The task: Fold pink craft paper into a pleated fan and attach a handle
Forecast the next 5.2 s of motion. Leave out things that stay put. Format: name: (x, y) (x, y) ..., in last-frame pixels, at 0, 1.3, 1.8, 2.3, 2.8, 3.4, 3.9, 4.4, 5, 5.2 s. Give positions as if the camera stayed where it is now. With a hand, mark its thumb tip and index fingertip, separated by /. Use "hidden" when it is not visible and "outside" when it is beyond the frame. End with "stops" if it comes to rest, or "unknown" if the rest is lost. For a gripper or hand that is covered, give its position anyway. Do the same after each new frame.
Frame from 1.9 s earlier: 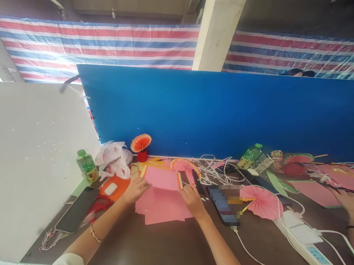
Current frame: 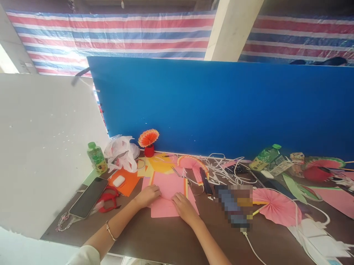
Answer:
left hand: (154, 198)/(158, 197) (153, 190)/(147, 191) (154, 191)/(147, 187) (154, 191)/(146, 190) (154, 190)/(148, 189) (159, 206)/(162, 192) (157, 196)/(161, 197) (154, 197)/(158, 197) (152, 202)/(159, 197) (153, 202)/(159, 197)
right hand: (174, 200)/(173, 203) (182, 198)/(186, 203) (180, 198)/(187, 199) (181, 198)/(185, 199) (167, 205)/(163, 193) (165, 207)/(163, 193) (170, 198)/(165, 196) stops

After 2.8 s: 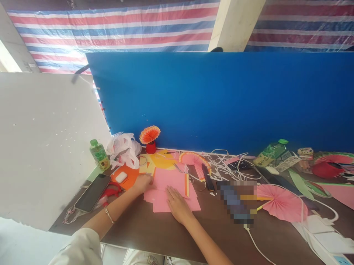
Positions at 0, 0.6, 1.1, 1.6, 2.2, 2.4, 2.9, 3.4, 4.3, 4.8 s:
left hand: (156, 186)/(151, 185) (161, 201)/(164, 188) (159, 191)/(163, 192) (156, 193)/(160, 192) (155, 197)/(161, 192) (155, 197)/(161, 193) (156, 194)/(161, 193) (159, 197)/(165, 190) (166, 202)/(168, 189) (170, 202)/(170, 193)
right hand: (169, 200)/(165, 189) (167, 203)/(165, 189) (172, 194)/(167, 192) (174, 192)/(169, 194) (174, 192)/(169, 193) (173, 192)/(169, 193) (172, 192)/(169, 195) (175, 194)/(171, 193) (182, 194)/(175, 194) (186, 192)/(180, 193)

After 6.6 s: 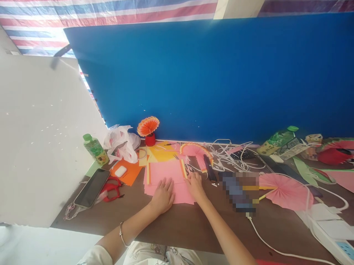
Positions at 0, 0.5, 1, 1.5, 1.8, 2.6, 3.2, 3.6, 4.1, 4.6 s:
pink paper sheet with yellow edges: (166, 173) (167, 173) (166, 173) (167, 173) (166, 173) (166, 172) (169, 181) (168, 188) (163, 187) (167, 185)
left hand: (174, 194)/(174, 181) (175, 194)/(175, 181) (176, 196)/(175, 181) (162, 195)/(164, 181) (159, 194)/(162, 181) (156, 190)/(159, 181) (157, 173)/(156, 175) (159, 174)/(154, 176) (155, 173)/(153, 174) (154, 172)/(154, 174)
right hand: (187, 178)/(187, 178) (178, 192)/(174, 181) (183, 190)/(182, 178) (183, 191)/(183, 178) (183, 191)/(183, 178) (177, 183)/(173, 184) (178, 174)/(176, 177) (179, 177)/(180, 178) (181, 179)/(181, 181) (184, 176)/(182, 179)

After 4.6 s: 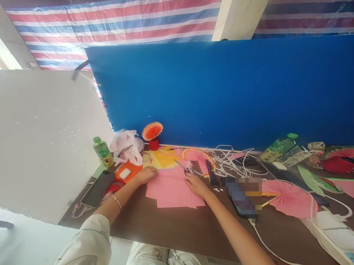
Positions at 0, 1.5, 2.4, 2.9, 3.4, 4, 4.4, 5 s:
pink paper sheet with yellow edges: (170, 188) (171, 193) (169, 194) (170, 195) (173, 194) (174, 195) (173, 194) (172, 190)
left hand: (157, 175)/(157, 177) (154, 184)/(158, 178) (174, 180)/(172, 182) (174, 181)/(171, 184) (170, 182)/(167, 182) (171, 181)/(168, 181) (166, 180)/(165, 179) (162, 174)/(161, 175)
right hand: (186, 180)/(185, 183) (186, 183)/(186, 185) (183, 183)/(182, 179) (181, 181)/(180, 184) (189, 179)/(188, 183) (176, 179)/(177, 184) (178, 180)/(179, 185) (186, 179)/(185, 181)

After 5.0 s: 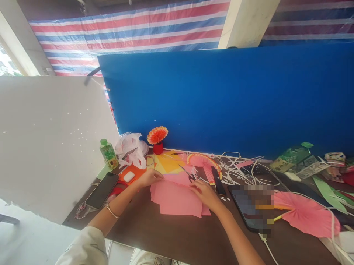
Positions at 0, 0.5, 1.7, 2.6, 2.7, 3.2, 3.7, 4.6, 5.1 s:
pink paper sheet with yellow edges: (176, 197) (178, 183) (174, 183) (174, 183) (174, 183) (174, 183) (175, 183) (172, 180) (172, 181)
left hand: (166, 180)/(165, 180) (166, 187)/(170, 186) (159, 186)/(162, 189) (163, 185)/(156, 184) (163, 185)/(157, 184) (160, 183)/(157, 184) (158, 186)/(163, 187) (167, 200)/(169, 187) (169, 202)/(169, 186)
right hand: (191, 186)/(189, 188) (189, 192)/(184, 193) (184, 194)/(183, 197) (185, 194)/(189, 193) (186, 194)/(189, 195) (188, 193)/(189, 195) (188, 193)/(189, 195) (168, 198)/(169, 185) (181, 199)/(187, 185)

